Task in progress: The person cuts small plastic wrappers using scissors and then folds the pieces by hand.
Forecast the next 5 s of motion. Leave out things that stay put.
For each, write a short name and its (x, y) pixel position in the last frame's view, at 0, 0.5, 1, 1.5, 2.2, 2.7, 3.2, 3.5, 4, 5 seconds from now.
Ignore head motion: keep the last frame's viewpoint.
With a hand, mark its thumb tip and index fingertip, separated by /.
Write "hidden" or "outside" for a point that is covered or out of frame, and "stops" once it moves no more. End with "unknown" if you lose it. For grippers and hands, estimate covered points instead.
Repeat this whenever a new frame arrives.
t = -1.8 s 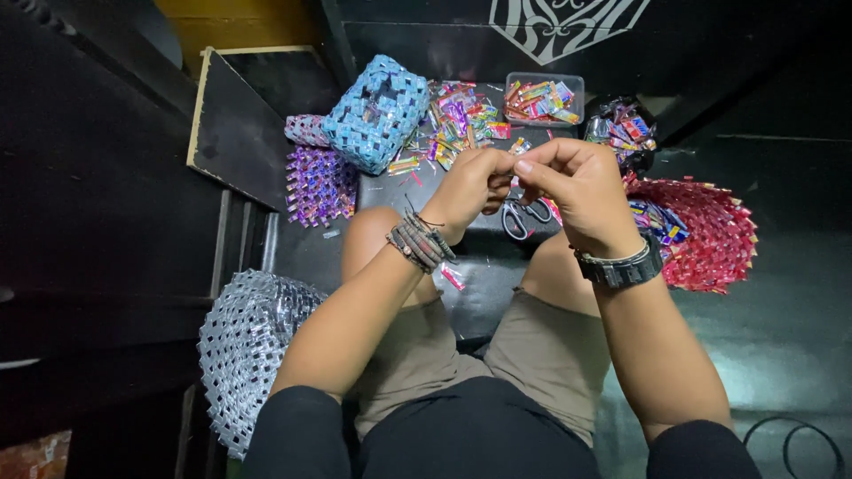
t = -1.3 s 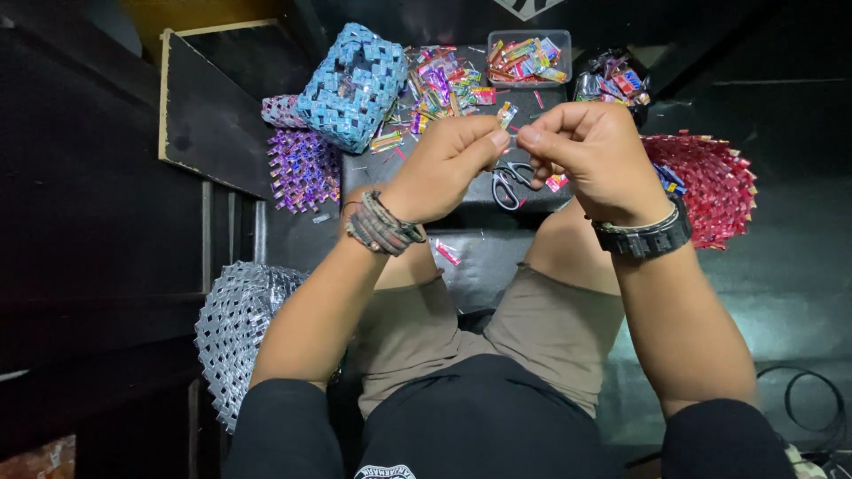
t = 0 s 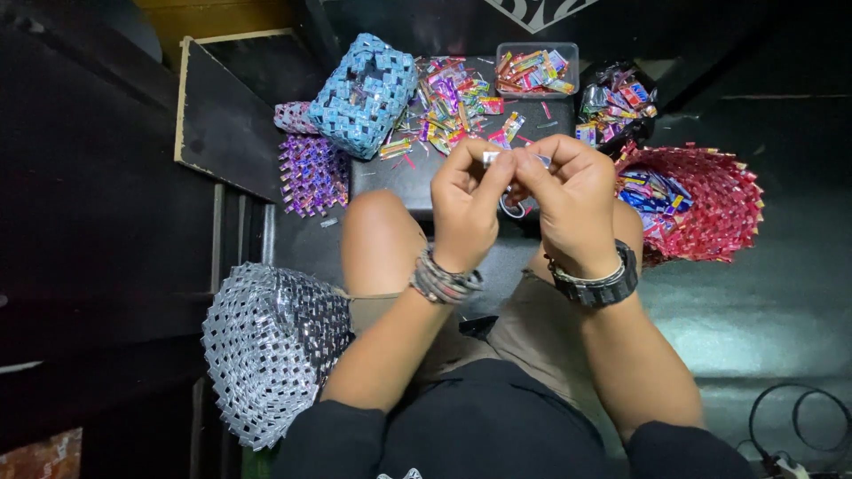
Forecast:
small silver plastic wrapper piece: (514, 157) (507, 167) (497, 156) (501, 156) (494, 150) (490, 146) (494, 146) (497, 150) (491, 149) (496, 157)
left hand: (510, 156)/(511, 167) (497, 164)/(497, 178) (489, 159)/(497, 161) (521, 147)/(522, 151) (508, 150)/(515, 154) (496, 153)/(508, 157) (481, 151)/(498, 154) (469, 148)/(489, 150) (458, 141)/(485, 136) (485, 170)/(490, 159)
right hand: (520, 152)/(518, 163) (525, 155)/(521, 176) (520, 153)/(512, 171) (524, 147)/(513, 158) (492, 147)/(493, 147) (495, 138)/(493, 144) (505, 142)/(502, 157) (513, 138)/(505, 157) (527, 142)/(503, 139) (523, 158)/(522, 148)

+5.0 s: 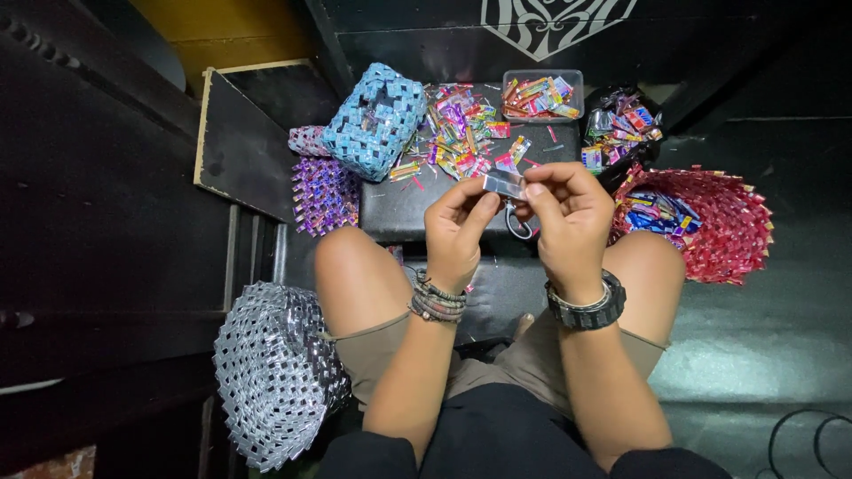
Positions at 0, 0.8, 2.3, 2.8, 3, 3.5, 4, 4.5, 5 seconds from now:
small silver plastic wrapper piece: (506, 184) (490, 184) (505, 183) (486, 192) (488, 194) (483, 194) (477, 199) (481, 213) (480, 224)
left hand: (496, 195)/(500, 184) (484, 193)/(485, 177) (509, 196)/(495, 167) (482, 192)/(482, 192) (486, 193)/(483, 195) (475, 191)/(474, 192) (470, 198)/(469, 198) (468, 206)/(473, 207) (450, 215)/(454, 224)
right hand: (532, 184)/(531, 175) (509, 192)/(503, 174) (520, 202)/(517, 182) (500, 203)/(500, 195) (500, 202)/(507, 194) (494, 202)/(494, 189) (489, 208)/(491, 211) (498, 219)/(492, 214) (479, 219)/(494, 218)

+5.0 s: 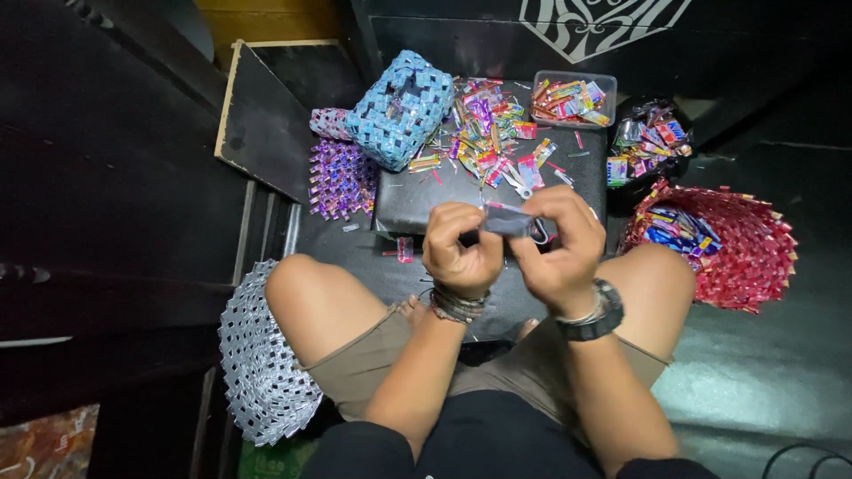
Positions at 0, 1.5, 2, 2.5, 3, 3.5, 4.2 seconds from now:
small silver plastic wrapper piece: (507, 222) (578, 258) (561, 287) (564, 233) (559, 240) (558, 250) (544, 234)
left hand: (477, 210)/(481, 220) (567, 254)/(571, 260) (513, 293)/(534, 279) (547, 243)/(537, 240) (544, 246)/(527, 244) (549, 247)/(530, 247) (533, 235)/(527, 230)
right hand: (505, 217)/(521, 217) (587, 251)/(599, 258) (596, 311)/(612, 303) (579, 244)/(591, 247) (572, 248)/(578, 255) (573, 261)/(570, 266) (558, 238)/(562, 241)

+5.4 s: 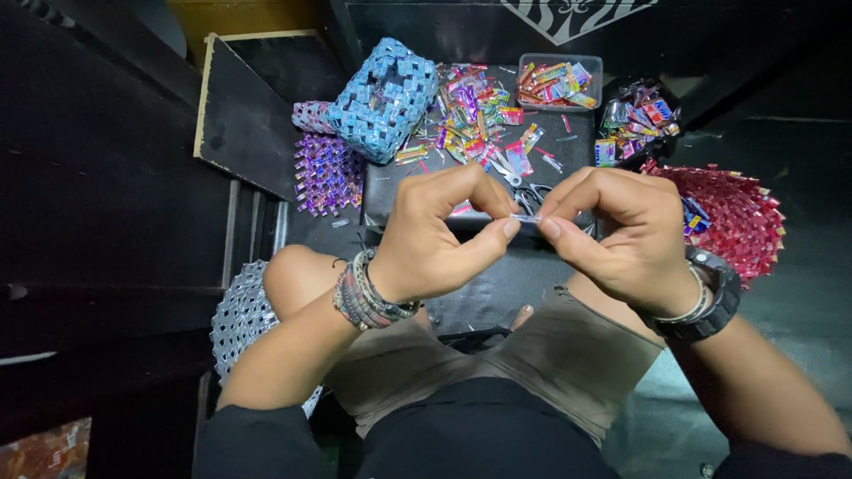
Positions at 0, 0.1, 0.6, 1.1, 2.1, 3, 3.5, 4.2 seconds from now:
small silver plastic wrapper piece: (526, 218) (518, 213) (522, 200) (513, 201) (517, 190) (531, 213) (530, 206) (521, 190)
left hand: (506, 226)/(496, 226) (505, 221)/(502, 206) (529, 205)/(527, 216) (505, 199)/(513, 218) (532, 226)/(523, 197) (522, 218)/(529, 212) (514, 210)/(515, 209) (511, 185)/(515, 188)
right hand: (545, 229)/(558, 231) (545, 224)/(556, 225) (556, 196)/(567, 181) (532, 201)/(529, 211) (534, 213)/(532, 183) (540, 220)/(538, 212) (539, 211)/(546, 216) (535, 185)/(539, 189)

